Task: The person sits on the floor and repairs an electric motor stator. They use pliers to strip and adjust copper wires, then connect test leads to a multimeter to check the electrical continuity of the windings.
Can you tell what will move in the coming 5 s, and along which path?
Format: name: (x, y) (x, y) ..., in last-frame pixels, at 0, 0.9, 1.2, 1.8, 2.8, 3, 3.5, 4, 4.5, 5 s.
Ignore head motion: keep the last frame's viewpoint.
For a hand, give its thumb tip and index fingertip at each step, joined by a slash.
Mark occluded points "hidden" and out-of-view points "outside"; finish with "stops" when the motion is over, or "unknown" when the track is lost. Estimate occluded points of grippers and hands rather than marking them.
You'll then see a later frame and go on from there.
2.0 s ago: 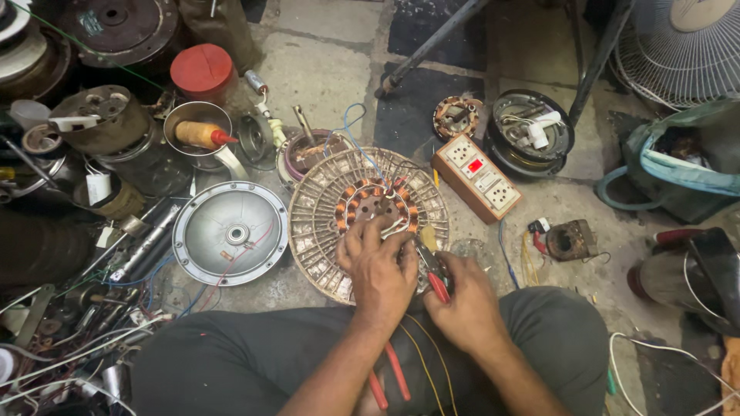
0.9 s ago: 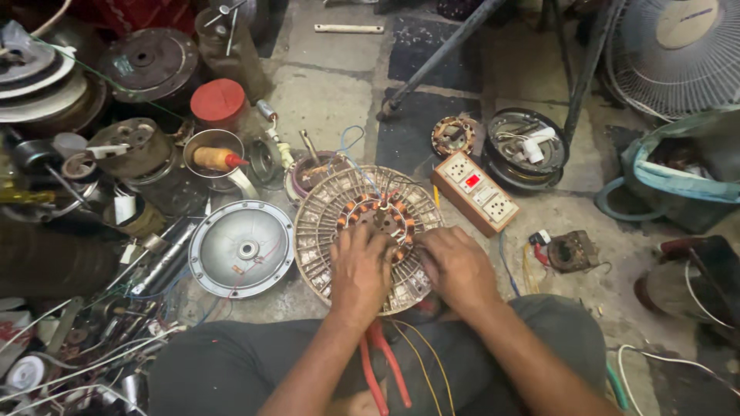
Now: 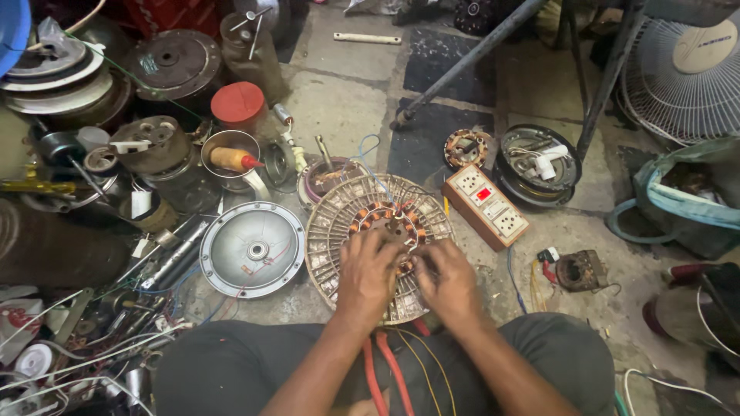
left hand: (397, 259)/(400, 242) (376, 252)/(376, 231) (374, 250)/(377, 234) (374, 250)/(378, 237) (373, 245)/(373, 236) (377, 248)/(376, 237) (387, 249)/(380, 233) (381, 252)/(376, 230) (381, 271)/(381, 254) (396, 267)/(395, 253)
right hand: (417, 261)/(419, 251) (393, 254)/(388, 239) (389, 256)/(389, 242) (389, 255)/(389, 242) (387, 253)/(387, 241) (390, 253)/(390, 240) (401, 242)/(403, 232) (409, 254)/(410, 245) (418, 260)/(410, 235) (414, 262)/(406, 242)

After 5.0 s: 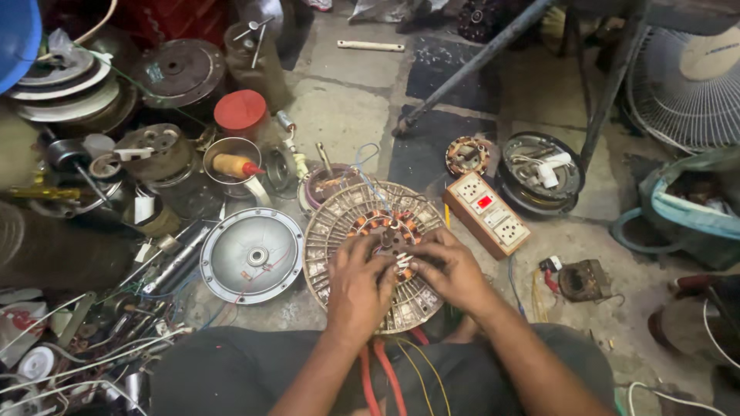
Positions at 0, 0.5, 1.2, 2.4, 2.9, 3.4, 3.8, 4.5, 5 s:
left hand: (394, 273)/(392, 259) (391, 279)/(390, 262) (381, 280)/(375, 254) (390, 229)/(386, 215) (386, 280)/(387, 254) (392, 272)/(385, 249) (392, 271)/(385, 245) (390, 278)/(397, 251) (393, 276)/(394, 258)
right hand: (412, 268)/(404, 248) (410, 268)/(406, 252) (412, 268)/(403, 255) (414, 268)/(406, 256) (413, 267)/(408, 256) (411, 267)/(404, 255) (421, 266)/(411, 244) (431, 260)/(421, 249) (429, 261)/(419, 250)

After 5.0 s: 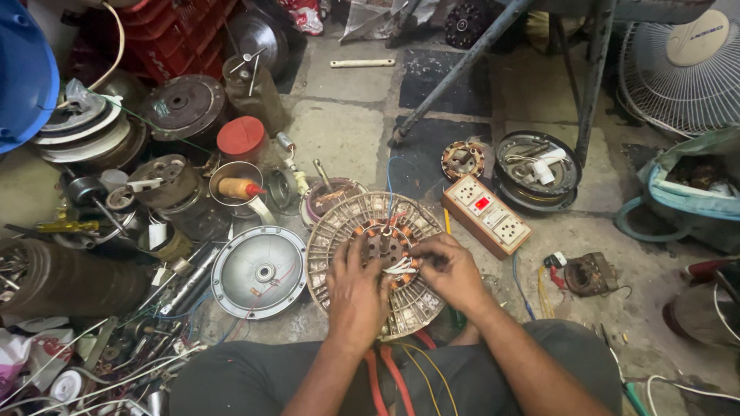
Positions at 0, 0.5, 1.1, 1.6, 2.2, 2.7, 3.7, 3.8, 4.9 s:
copper-wound motor stator with lead wires: (383, 254) (384, 254) (383, 253) (381, 252) (383, 255) (382, 252) (331, 268) (329, 270) (410, 271)
left hand: (386, 281)/(386, 263) (388, 278)/(388, 266) (392, 276)/(387, 266) (390, 283)/(387, 266) (380, 297)/(380, 268) (378, 305)/(384, 270) (319, 295)/(303, 276) (318, 299)/(303, 279) (290, 266)/(296, 266)
right hand: (423, 264)/(412, 254) (410, 267)/(409, 256) (414, 275)/(403, 257) (410, 277)/(400, 258) (411, 281)/(402, 263) (412, 279)/(401, 261) (342, 291)/(334, 278) (339, 291)/(328, 277) (413, 301)/(404, 284)

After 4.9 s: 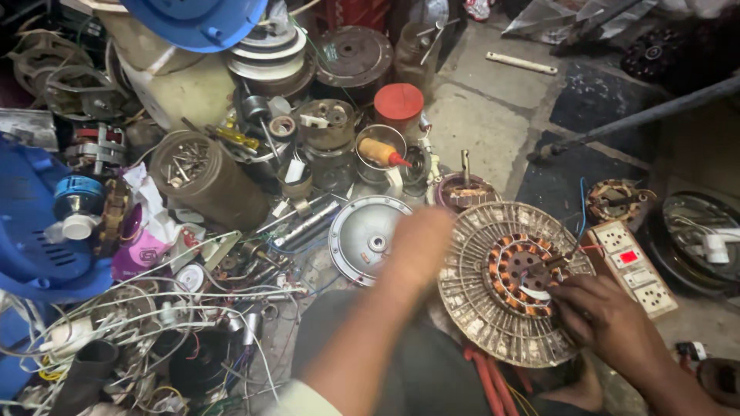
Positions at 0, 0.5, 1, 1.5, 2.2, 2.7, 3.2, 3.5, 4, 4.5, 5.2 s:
red-handled wire stripper pliers: (523, 379) hidden hidden hidden outside outside outside outside outside outside (706, 279)
copper-wound motor stator with lead wires: (526, 275) (511, 251) (511, 251) (511, 251) (511, 251) (511, 251) (511, 251) (511, 251) (511, 251) (532, 253) (545, 258)
left hand: (442, 230)/(445, 232) (336, 237)/(343, 234) (465, 217)/(464, 205) (493, 252)/(496, 241) (510, 251)/(517, 236) (507, 250)/(513, 237) (488, 253)/(498, 246) (488, 254)/(499, 251) (503, 260)/(510, 256) (569, 242)/(552, 219) (607, 230)/(609, 223)
right hand: (559, 310)/(553, 290) (639, 332)/(646, 314) (545, 359)/(546, 342) (510, 329)/(511, 309) outside outside outside outside outside outside (614, 311)/(599, 277)

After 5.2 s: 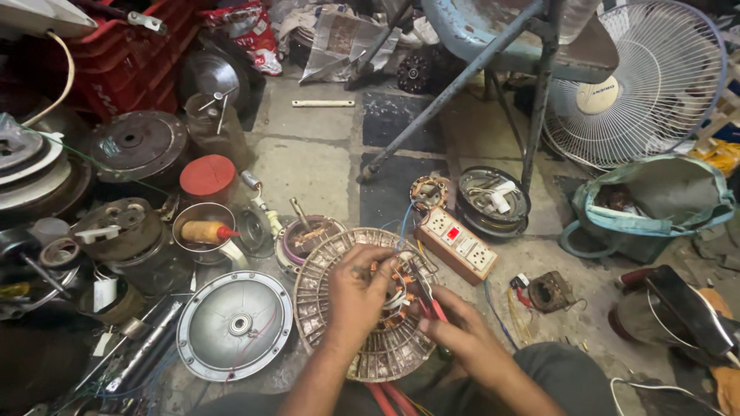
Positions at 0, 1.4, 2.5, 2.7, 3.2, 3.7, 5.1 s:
red-handled wire stripper pliers: (430, 296) (433, 284) (431, 278) (431, 277) (429, 284) (428, 280) (442, 303)
left hand: (391, 261)/(392, 254) (387, 265)/(385, 259) (379, 260)/(377, 248) (387, 262)/(390, 251) (389, 264)/(389, 261) stops
right hand: (426, 327)/(414, 296) (435, 309)/(424, 257) (431, 292)/(421, 244) (431, 292)/(421, 244) (431, 299)/(417, 249) (434, 299)/(423, 250) (441, 307)/(433, 261)

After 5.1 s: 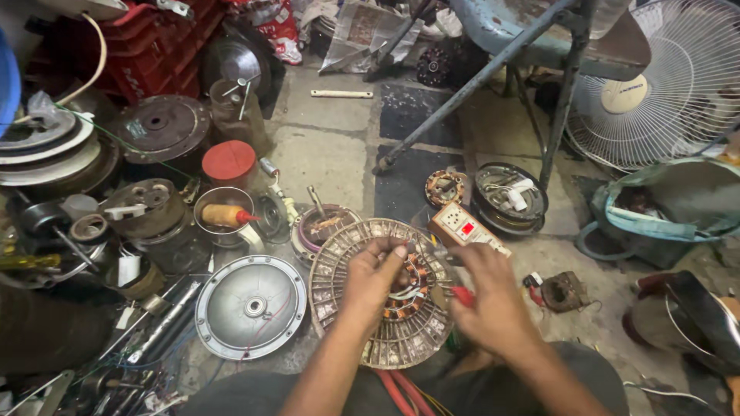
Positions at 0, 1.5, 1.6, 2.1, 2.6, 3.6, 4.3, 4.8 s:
red-handled wire stripper pliers: (460, 292) (449, 276) (454, 281) (449, 285) (439, 277) (439, 277) (661, 233) (439, 277)
right hand: (459, 297)/(454, 251) (442, 282)/(434, 239) (440, 288)/(434, 250) (442, 291)/(439, 247) (438, 290)/(434, 240) (438, 291)/(436, 248) (609, 242)/(637, 192) (440, 292)/(440, 242)

